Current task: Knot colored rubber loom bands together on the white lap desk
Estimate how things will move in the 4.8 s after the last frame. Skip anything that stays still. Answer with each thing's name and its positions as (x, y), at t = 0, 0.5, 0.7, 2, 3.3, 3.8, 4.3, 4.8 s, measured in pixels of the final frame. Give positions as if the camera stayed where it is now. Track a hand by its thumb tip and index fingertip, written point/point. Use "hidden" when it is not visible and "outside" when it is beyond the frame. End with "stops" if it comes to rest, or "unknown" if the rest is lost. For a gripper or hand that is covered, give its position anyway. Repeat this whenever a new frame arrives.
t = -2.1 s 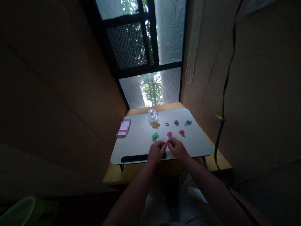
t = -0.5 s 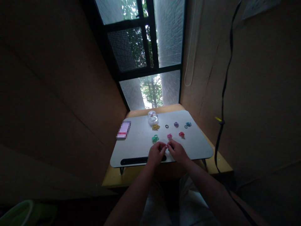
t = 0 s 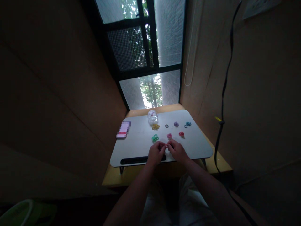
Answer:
red loom band: (166, 145) (167, 146) (166, 146) (166, 146) (166, 146) (166, 146) (169, 146) (184, 137)
right hand: (168, 145)/(168, 148) (169, 147)/(168, 148) (168, 147)/(167, 148) (168, 146)/(168, 148) (167, 146)/(167, 148) (168, 146)/(167, 148) (169, 145)/(170, 147) (184, 137)/(186, 138)

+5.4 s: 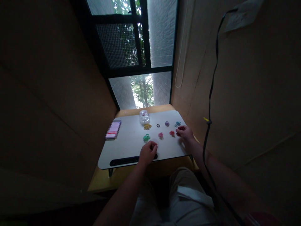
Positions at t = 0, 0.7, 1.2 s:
right hand: (176, 130)/(178, 128) (172, 133)/(173, 133) (180, 129)/(178, 129)

